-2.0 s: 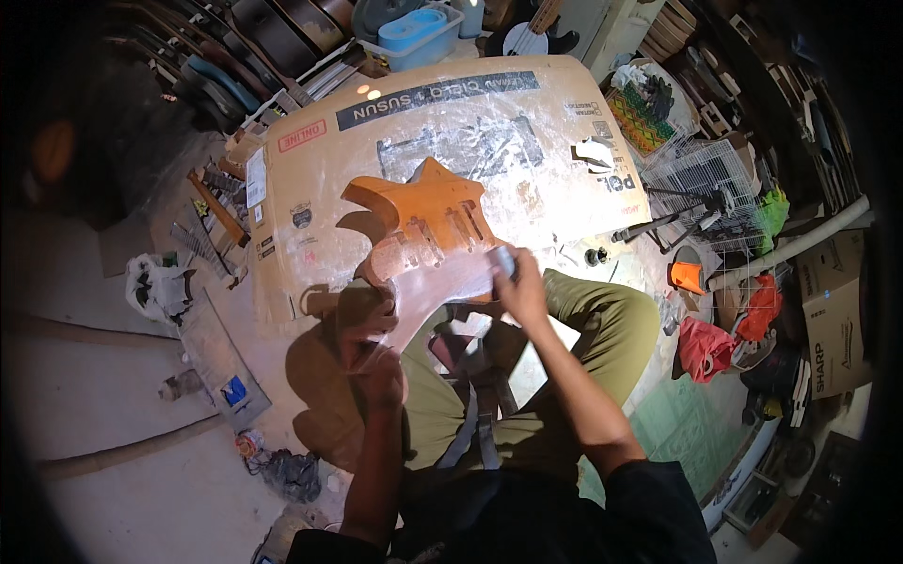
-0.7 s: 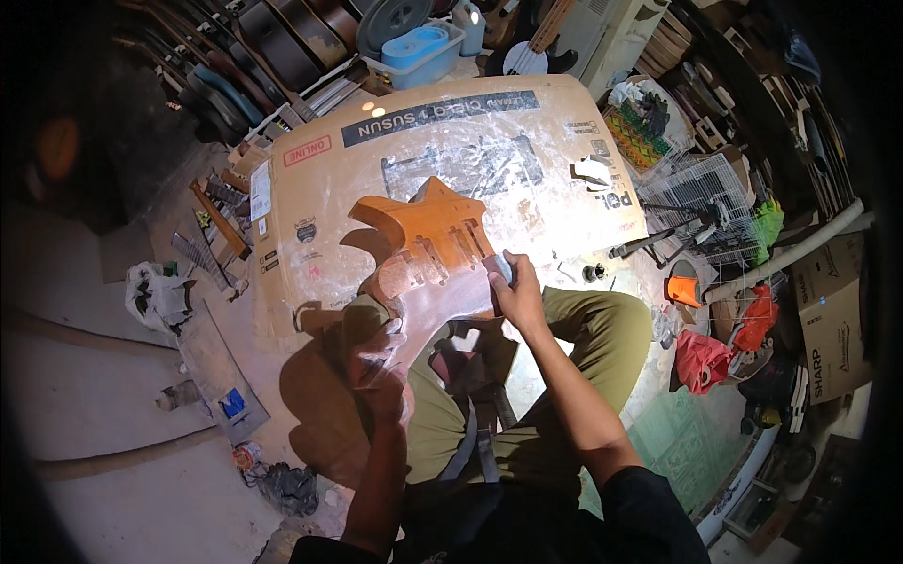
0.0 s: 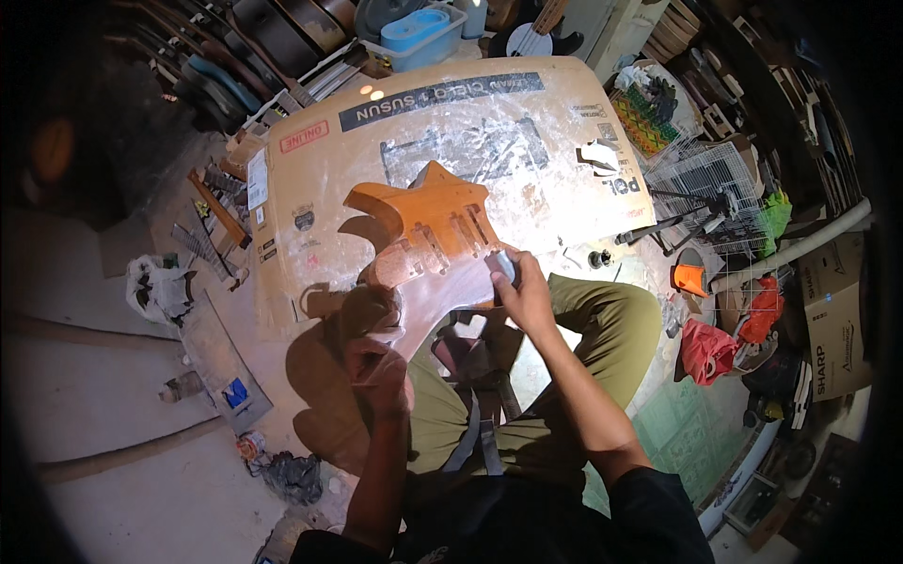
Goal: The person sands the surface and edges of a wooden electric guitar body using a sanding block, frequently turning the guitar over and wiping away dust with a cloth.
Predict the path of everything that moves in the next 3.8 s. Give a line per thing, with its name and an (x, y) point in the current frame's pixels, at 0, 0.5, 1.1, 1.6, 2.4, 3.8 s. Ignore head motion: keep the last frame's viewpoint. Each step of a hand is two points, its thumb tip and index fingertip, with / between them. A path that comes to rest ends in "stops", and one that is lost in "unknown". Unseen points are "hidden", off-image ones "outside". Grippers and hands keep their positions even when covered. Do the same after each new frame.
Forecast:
gray sanding block: (502, 266) (449, 316) (454, 310) (497, 278) (472, 291) (490, 301)
right hand: (494, 277)/(505, 258) (450, 324)/(460, 300) (451, 320)/(462, 293) (491, 287)/(501, 264) (467, 301)/(478, 278) (486, 307)/(500, 285)

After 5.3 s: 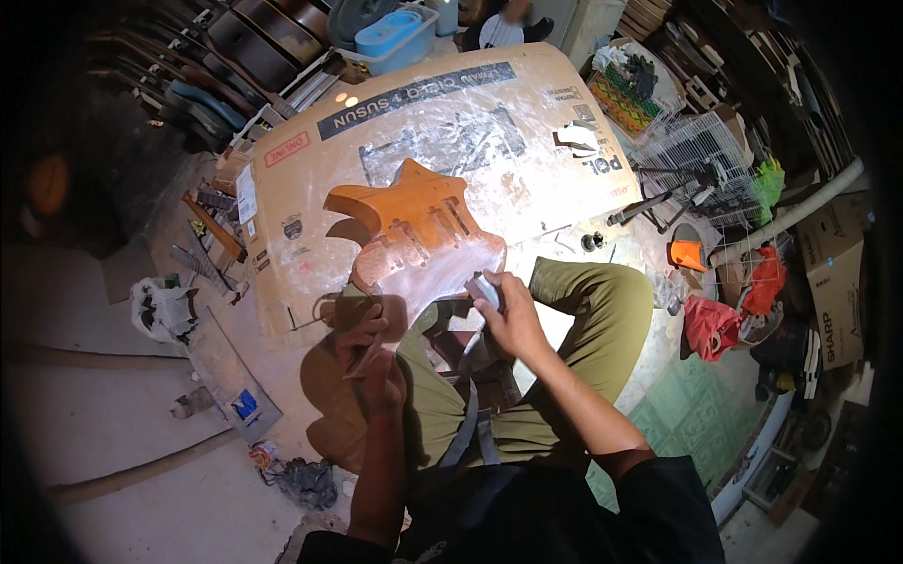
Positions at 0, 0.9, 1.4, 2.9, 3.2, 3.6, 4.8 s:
gray sanding block: (484, 290) (492, 287) (496, 276) (456, 288) (466, 259) (441, 269) (424, 251)
left hand: (377, 358)/(357, 340) (387, 353)/(364, 336) (388, 351)/(364, 336) (394, 355)/(371, 337) (401, 356)/(376, 336) (401, 356)/(375, 338) (401, 356)/(386, 328)
right hand: (480, 300)/(491, 278) (490, 298)/(497, 273) (494, 287)/(503, 267) (462, 292)/(469, 270) (467, 278)/(471, 252) (446, 279)/(450, 255) (424, 274)/(432, 244)

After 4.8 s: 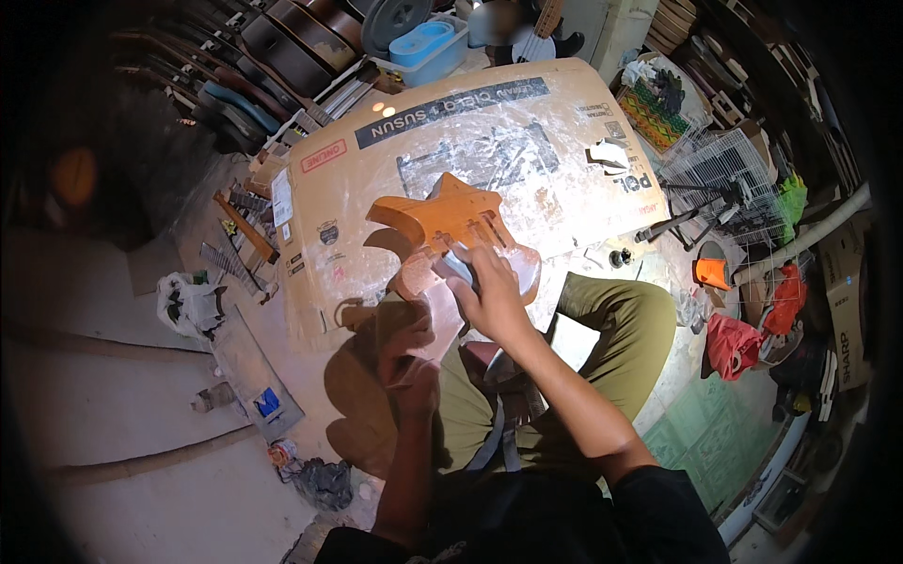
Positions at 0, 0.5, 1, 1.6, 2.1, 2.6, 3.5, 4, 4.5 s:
wooden electric guitar body: (451, 257) (451, 256) (451, 257) (461, 257) (456, 262) (471, 262) (460, 260) (473, 253) (456, 256)
gray sanding block: (456, 268) (462, 293) (455, 283) (457, 265) (454, 323) (536, 254) (513, 278) (543, 250) (502, 272)
right hand: (455, 290)/(464, 261) (458, 299)/(466, 270) (453, 302)/(461, 272) (457, 284)/(466, 256) (461, 321)/(465, 292) (523, 267)/(532, 248) (514, 281)/(524, 260) (527, 260)/(536, 243) (507, 271)/(516, 251)

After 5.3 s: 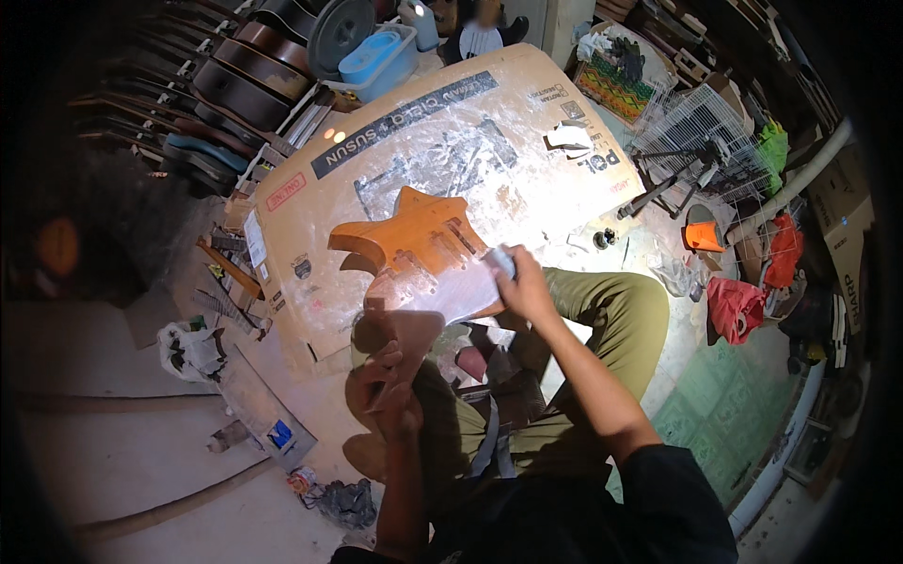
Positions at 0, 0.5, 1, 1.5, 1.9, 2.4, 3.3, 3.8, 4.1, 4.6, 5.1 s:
wooden electric guitar body: (423, 268) (409, 278) (418, 275) (406, 277) (411, 272) (412, 276) (406, 279) stops
gray sanding block: (499, 262) (455, 304) (477, 273) (437, 305) (439, 304) (444, 278) (438, 291) (459, 290) (444, 316) (405, 405) (421, 365)
left hand: (401, 388)/(383, 373) (396, 388)/(379, 374) (402, 386)/(386, 372) (400, 392)/(387, 374) (401, 390)/(387, 375) (402, 387)/(385, 375) (400, 395)/(388, 374) (367, 405)/(387, 372) (347, 401)/(384, 368) (348, 394)/(388, 368) (363, 382)/(399, 362)
right hand: (488, 281)/(494, 260) (460, 314)/(460, 287) (470, 286)/(475, 264) (441, 317)/(441, 287) (443, 308)/(446, 282) (441, 296)/(442, 269) (440, 302)/(444, 278) (449, 314)/(454, 285) (437, 331)/(443, 301) (413, 404)/(405, 372) (417, 391)/(414, 361)

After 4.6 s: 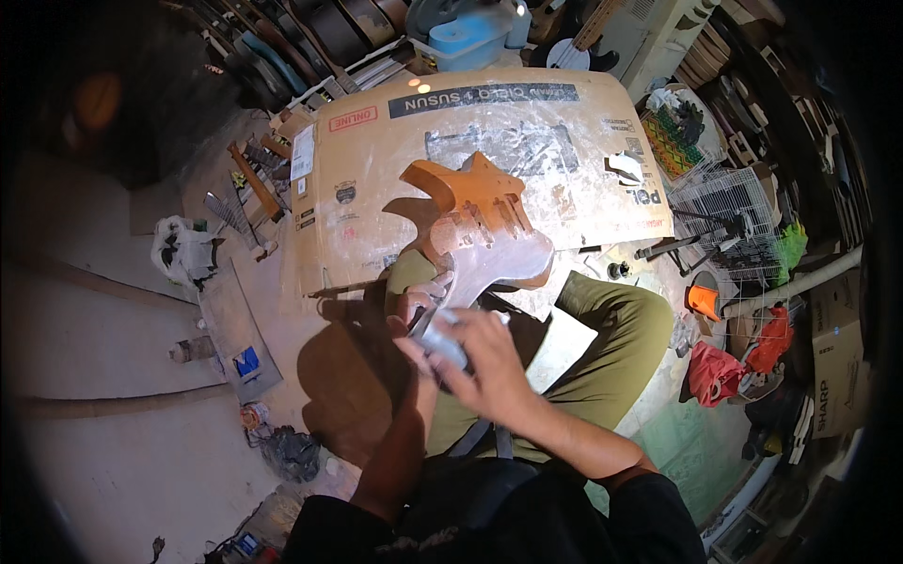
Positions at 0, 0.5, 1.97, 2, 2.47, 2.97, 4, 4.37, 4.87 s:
wooden electric guitar body: (478, 234) (486, 229) (491, 229) (490, 229) (490, 231) (493, 231) (502, 228) (498, 225) (486, 227)
gray sanding block: (443, 341) (475, 305) (447, 352) (447, 353) (451, 345) (471, 338) (530, 261) (517, 248) (483, 274)
left hand: (376, 318)/(424, 307) (403, 308)/(444, 301) (404, 319)/(452, 311) (405, 318)/(453, 310) (406, 311)/(453, 304) (415, 314)/(458, 302) (417, 328)/(430, 290) (435, 318)/(427, 287) (429, 317)/(415, 285)
right hand: (450, 343)/(456, 308) (460, 331)/(471, 299) (443, 376)/(450, 348) (443, 376)/(451, 349) (450, 369)/(458, 345) (462, 360)/(474, 338) (506, 285)/(519, 260) (507, 266)/(518, 241) (491, 279)/(503, 253)

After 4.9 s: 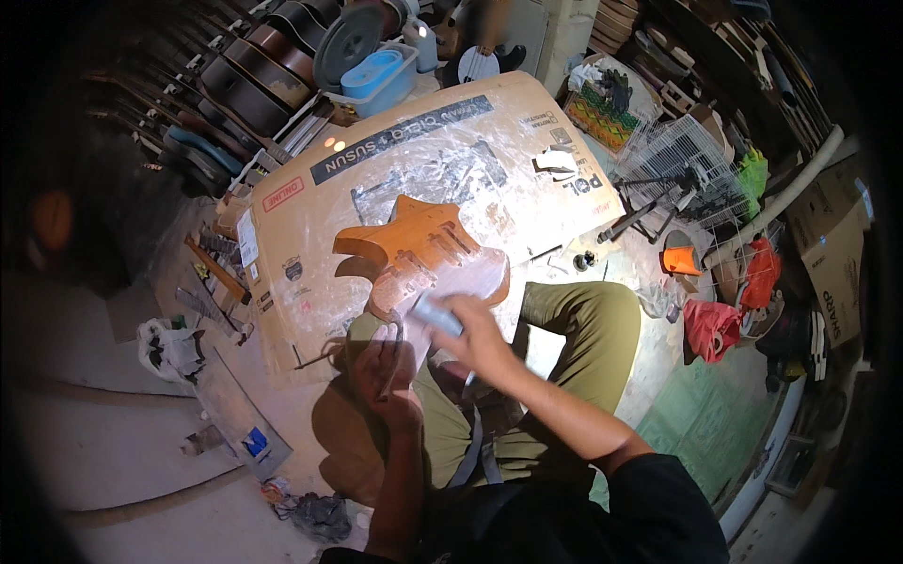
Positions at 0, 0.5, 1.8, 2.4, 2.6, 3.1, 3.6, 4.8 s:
wooden electric guitar body: (426, 272) (416, 261) (423, 252) (423, 252) (440, 247) (427, 239) (413, 246) (411, 246)
gray sanding block: (437, 316) (530, 248) (556, 252) (540, 248) (564, 246) (576, 249) (567, 249) (554, 251)
left hand: (391, 374)/(374, 345) (359, 351)/(351, 335) (499, 277)/(480, 243) (473, 282)/(442, 263) (520, 285)/(513, 258) (424, 324)/(391, 309) (460, 315)/(448, 293) (439, 297)/(384, 273)
right hand: (447, 319)/(451, 290) (524, 253)/(530, 237) (550, 256)/(558, 238) (538, 252)/(547, 236) (550, 250)/(560, 230) (567, 249)/(580, 234) (561, 251)/(574, 238) (548, 252)/(558, 242)

